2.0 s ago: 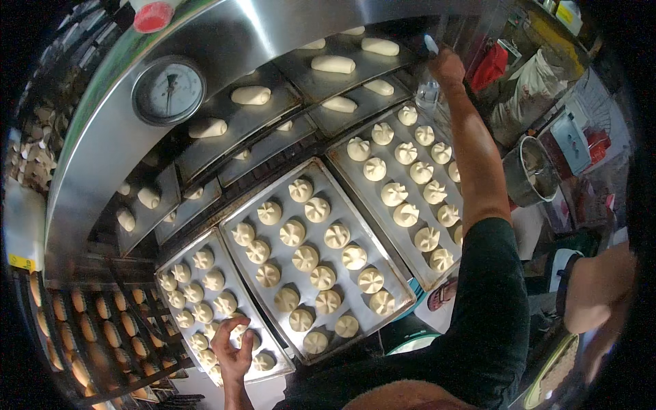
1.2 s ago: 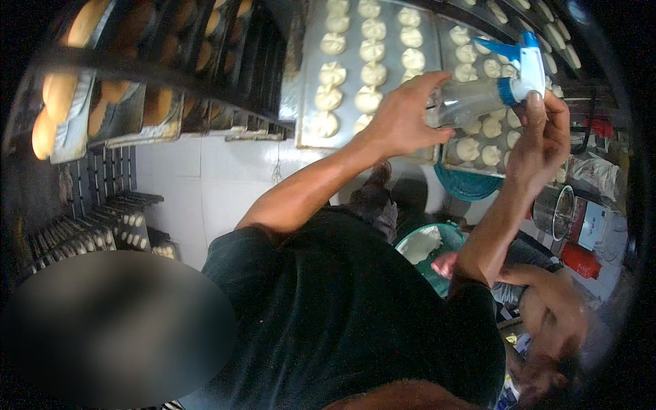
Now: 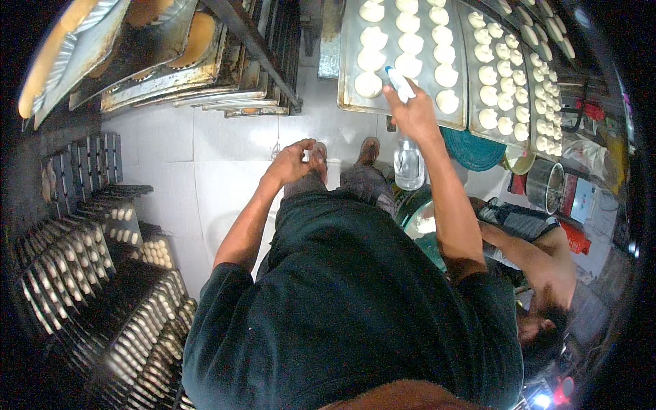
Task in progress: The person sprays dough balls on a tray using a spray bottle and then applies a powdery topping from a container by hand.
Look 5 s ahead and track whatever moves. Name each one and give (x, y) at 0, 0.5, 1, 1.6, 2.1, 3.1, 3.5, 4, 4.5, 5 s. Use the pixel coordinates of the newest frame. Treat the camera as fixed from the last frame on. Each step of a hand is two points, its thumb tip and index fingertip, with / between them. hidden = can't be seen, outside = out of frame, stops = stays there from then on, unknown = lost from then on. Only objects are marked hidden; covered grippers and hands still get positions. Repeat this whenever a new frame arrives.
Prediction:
clear spray bottle with blue and white nozzle: (407, 146) (417, 110) (424, 68) (446, 51) (458, 84) (444, 179) (464, 175) (472, 133) (479, 95) (476, 64)
left hand: (320, 162)/(312, 142) (309, 164)/(300, 146) (306, 164)/(294, 148) (305, 163)/(294, 147) (306, 156)/(297, 139) (311, 159)/(305, 143) (315, 158)/(308, 142) (313, 160)/(305, 144) (314, 158)/(306, 144) (312, 161)/(302, 149)
right hand: (387, 88)/(396, 84) (393, 45)/(405, 50) (391, 8)/(405, 26) outside/(427, 10) (432, 23)/(442, 40) (429, 122)/(433, 110) (459, 119)/(464, 113) (460, 74)/(464, 83) (463, 37)/(472, 51) (453, 11)/(462, 26)

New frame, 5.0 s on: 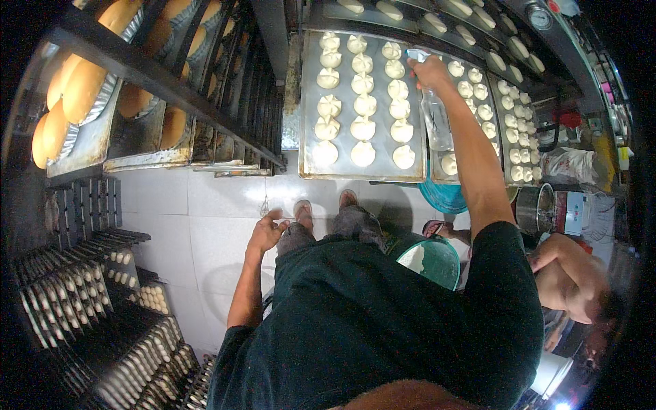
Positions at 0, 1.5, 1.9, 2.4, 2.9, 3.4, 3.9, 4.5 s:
clear spray bottle with blue and white nozzle: (434, 111) (470, 189) (466, 219) (469, 237) (478, 202) (487, 157) (495, 134) (501, 167)
left hand: (286, 223)/(278, 211) (283, 215)/(279, 202) (288, 212)/(285, 200) (294, 209)/(292, 198) (296, 207)/(293, 195) (298, 201)/(293, 193) (301, 195)/(294, 193) (283, 198)/(281, 192)
right hand: (406, 61)/(418, 74) (462, 137)/(466, 132) (465, 167)/(474, 156) (476, 186)/(482, 180) (480, 152)/(485, 150) (483, 109)/(488, 105) (486, 86)/(491, 87) (499, 118)/(509, 118)

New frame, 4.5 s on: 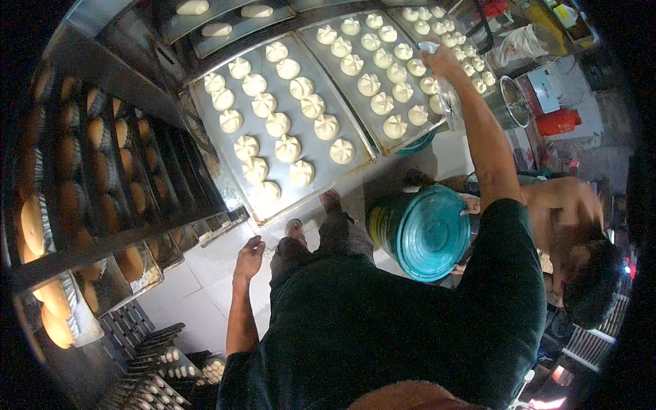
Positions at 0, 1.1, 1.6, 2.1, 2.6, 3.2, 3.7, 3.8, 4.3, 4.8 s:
clear spray bottle with blue and white nozzle: (447, 97) (459, 156) (431, 173) (351, 231) (362, 197) (475, 144) (473, 121) (475, 118) (469, 97) (462, 77)
left hand: (261, 244)/(258, 238) (276, 295)/(274, 290) (266, 293)/(265, 287) (253, 280)/(253, 275) (259, 277)/(259, 272) (289, 246)/(290, 245) (295, 234)/(293, 233) (298, 234)/(296, 233) (302, 231)/(302, 231) (305, 223)/(303, 222)
right hand: (419, 51)/(429, 44) (447, 107)/(456, 97) (412, 119)/(421, 109) (307, 188)/(317, 166) (335, 149)/(343, 141) (468, 100)/(475, 106) (457, 79)/(462, 85) (458, 76)/(465, 82) (450, 58)/(455, 65) (444, 37)/(448, 46)

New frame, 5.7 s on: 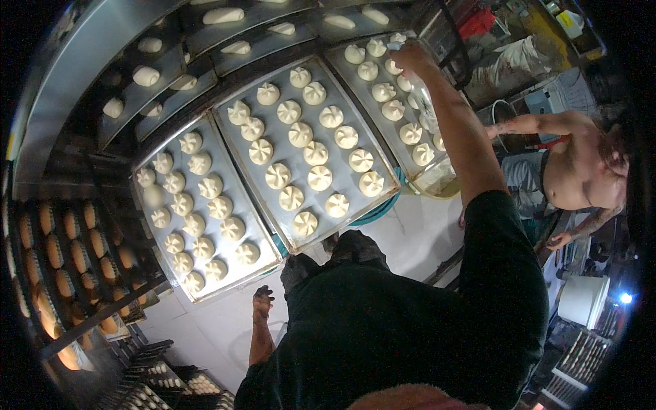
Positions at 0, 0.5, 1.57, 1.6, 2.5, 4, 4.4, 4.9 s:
clear spray bottle with blue and white nozzle: (419, 94) (435, 87) (438, 112) (440, 113) (454, 147) (465, 184) (464, 197) (468, 186)
left hand: (264, 288)/(266, 285) (259, 280)/(264, 278) (258, 279)/(262, 276) (258, 280)/(262, 277) (260, 276)/(264, 274) (257, 269)/(263, 268) stops
right hand: (387, 57)/(399, 56) (407, 43)/(421, 49) (410, 73)/(421, 78) (410, 74)/(421, 80) (426, 111)/(435, 108) (452, 148)/(459, 136) (450, 155)/(457, 149) (465, 137)/(469, 145)

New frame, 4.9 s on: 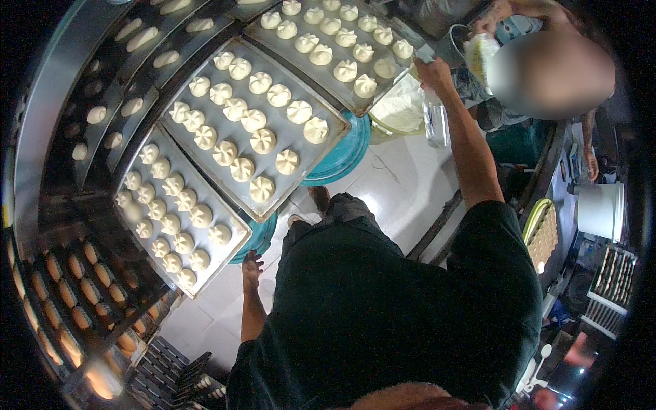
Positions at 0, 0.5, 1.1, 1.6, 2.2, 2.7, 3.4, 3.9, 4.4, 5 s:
clear spray bottle with blue and white nozzle: (434, 108) (434, 104) (424, 124) (392, 61) hidden hidden hidden hidden hidden hidden
round teal bucket lid: (339, 154) (339, 154) (339, 154) (339, 154) (339, 154) (339, 154) (339, 154) (337, 157) (271, 211) (246, 211)
left hand: (247, 253)/(255, 251) (247, 254)/(254, 250) (250, 254)/(258, 251) (252, 258)/(261, 258) (275, 282)/(283, 276) (262, 297)/(271, 292) (281, 284)/(286, 281) (303, 177)/(300, 175) (252, 250)/(249, 245) (309, 177)/(306, 170)
right hand: (412, 59)/(421, 67) (413, 56)/(421, 63) (400, 91)/(403, 75) (369, 10)/(366, 13) unknown

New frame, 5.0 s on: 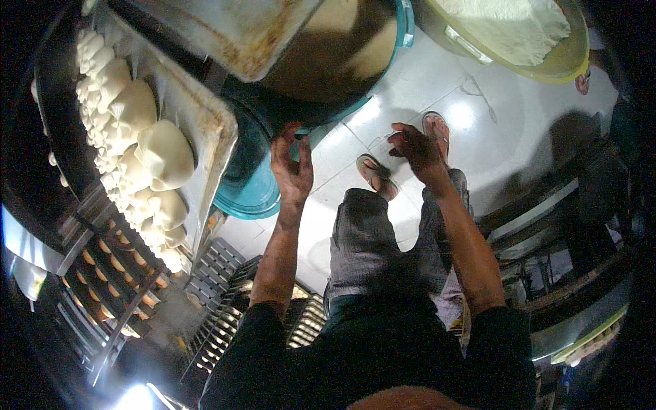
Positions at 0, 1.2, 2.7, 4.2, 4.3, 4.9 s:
cut plastic jug of yellow powder: (34, 294) (34, 294) (34, 294) (16, 205) (69, 232) (204, 303)
left hand: (304, 143)/(298, 131) (317, 206)/(320, 194) (301, 256)/(304, 247) unknown
right hand: (396, 147)/(391, 136) (451, 273)/(465, 261) (373, 210)/(377, 180) (101, 388)/(72, 335) unknown

